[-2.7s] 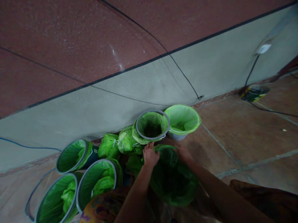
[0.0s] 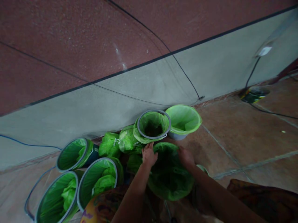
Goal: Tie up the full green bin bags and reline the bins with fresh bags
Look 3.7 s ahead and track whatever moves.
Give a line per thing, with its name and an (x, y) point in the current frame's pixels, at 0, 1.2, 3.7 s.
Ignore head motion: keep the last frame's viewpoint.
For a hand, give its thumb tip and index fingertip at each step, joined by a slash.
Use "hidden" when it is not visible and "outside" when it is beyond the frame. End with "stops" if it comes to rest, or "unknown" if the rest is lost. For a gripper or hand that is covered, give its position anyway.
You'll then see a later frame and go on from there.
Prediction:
grey bin rim ring: (154, 125) (154, 125) (170, 174)
left hand: (156, 153)/(153, 143) (155, 152)/(150, 144) (147, 177)/(145, 177)
right hand: (177, 151)/(177, 152) (172, 149)/(170, 144) (188, 160)/(190, 164)

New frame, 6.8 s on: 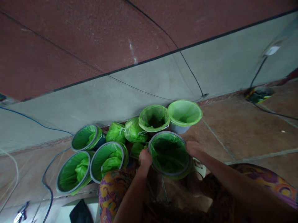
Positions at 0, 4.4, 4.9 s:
green bin bag: (169, 155) (174, 156) (177, 165)
grey bin rim ring: (169, 154) (173, 156) (176, 166)
dark plastic waste bin: (169, 160) (173, 161) (176, 169)
left hand: (148, 153)/(148, 151) (152, 160)/(151, 157) (151, 158)/(151, 156)
right hand: (187, 147)/(187, 149) (159, 161)/(155, 154) (158, 157)/(157, 159)

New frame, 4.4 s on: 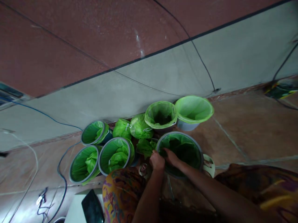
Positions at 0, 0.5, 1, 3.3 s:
green bin bag: (180, 154) (184, 163) (183, 158) (182, 160)
grey bin rim ring: (179, 154) (183, 163) (182, 159) (181, 161)
dark plastic waste bin: (179, 159) (183, 167) (182, 162) (181, 164)
right hand: (165, 158)/(160, 151) (164, 154)/(162, 155) (164, 153)/(162, 155) (161, 166)/(163, 166)

